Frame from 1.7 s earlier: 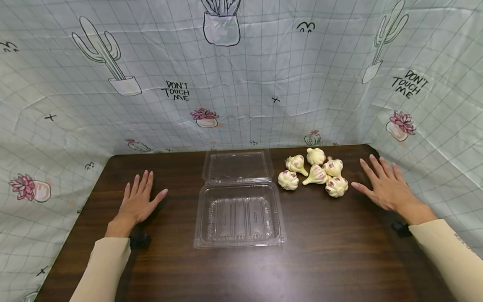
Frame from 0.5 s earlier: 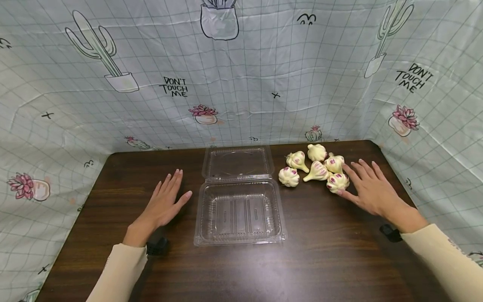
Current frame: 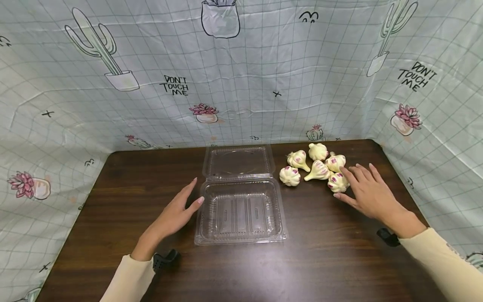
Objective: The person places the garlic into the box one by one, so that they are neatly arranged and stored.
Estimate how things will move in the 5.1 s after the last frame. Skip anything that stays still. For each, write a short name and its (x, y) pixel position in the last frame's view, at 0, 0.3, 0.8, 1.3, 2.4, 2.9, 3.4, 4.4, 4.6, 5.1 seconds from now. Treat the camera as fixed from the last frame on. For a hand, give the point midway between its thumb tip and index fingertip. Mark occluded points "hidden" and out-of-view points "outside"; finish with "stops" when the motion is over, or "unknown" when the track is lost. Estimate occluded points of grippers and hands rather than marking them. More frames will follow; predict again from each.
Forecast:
garlic bulb with purple marks: (338, 183) (338, 183) (338, 183) (336, 182) (345, 186) (347, 181) (325, 177) (271, 184) (261, 186) (240, 192)
left hand: (202, 187) (202, 191) (203, 196) stops
right hand: (337, 180) (336, 181) (335, 179) (334, 180) (345, 185) (348, 180) (326, 174) (275, 185) (266, 188) (243, 193)

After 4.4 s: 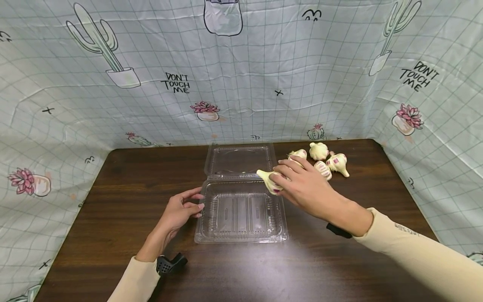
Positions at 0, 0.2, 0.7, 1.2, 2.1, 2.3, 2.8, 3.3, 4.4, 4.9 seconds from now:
garlic bulb with purple marks: (272, 183) (262, 184) (241, 191) (228, 198) (224, 203) (224, 202) (226, 198) stops
right hand: (276, 184) (267, 187) (244, 192) (233, 197) (226, 202) (225, 199) (233, 196) (265, 183) (314, 175) (318, 175)

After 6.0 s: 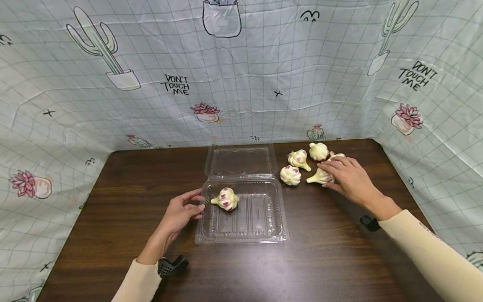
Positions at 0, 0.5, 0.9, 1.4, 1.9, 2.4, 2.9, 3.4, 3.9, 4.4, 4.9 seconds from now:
garlic bulb with pink stripes: (321, 176) (315, 174) (303, 177) (282, 184) (266, 192) (259, 193) (256, 195) (255, 200) (256, 203) (261, 199) (261, 199)
right hand: (321, 175) (315, 173) (303, 175) (282, 182) (267, 190) (259, 192) (256, 193) (256, 198) (258, 200) (281, 182) (314, 171)

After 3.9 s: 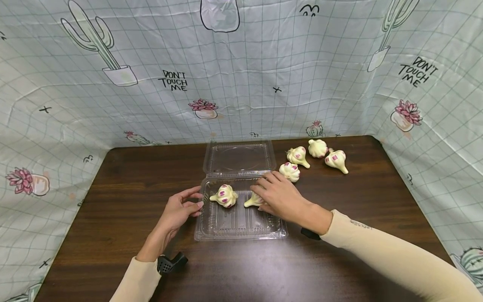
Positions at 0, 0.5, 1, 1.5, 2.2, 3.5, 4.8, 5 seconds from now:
garlic bulb with purple marks: (336, 159) (336, 159) (336, 159) (336, 159) (336, 159) (335, 162) (290, 187) (278, 196)
right hand: (257, 197) (280, 179) (313, 168) (328, 162) (337, 157) (334, 159) (286, 182) (274, 190)

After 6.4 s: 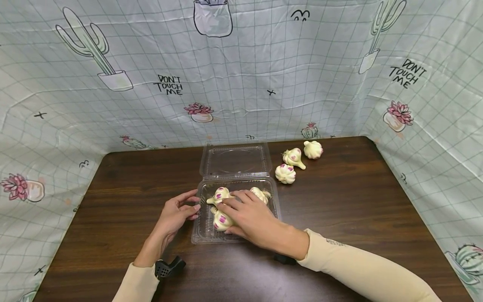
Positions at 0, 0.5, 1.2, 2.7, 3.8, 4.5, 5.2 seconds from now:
right hand: (223, 217) (219, 217) (215, 219) (278, 185) (290, 174) (286, 175) (286, 177)

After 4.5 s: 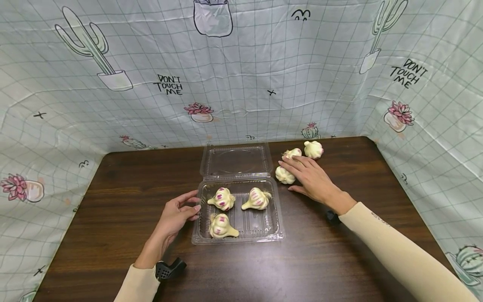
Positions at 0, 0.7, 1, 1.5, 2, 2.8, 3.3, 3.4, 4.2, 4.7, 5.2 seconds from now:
garlic bulb with purple marks: (285, 174) (286, 179) (289, 179) (287, 180) (278, 183) (259, 193) (252, 201) (250, 204) (242, 212) stops
right hand: (286, 175) (286, 178) (289, 179) (287, 181) (277, 185) (261, 195) (253, 201) (251, 204) (243, 212) (241, 211) (248, 204)

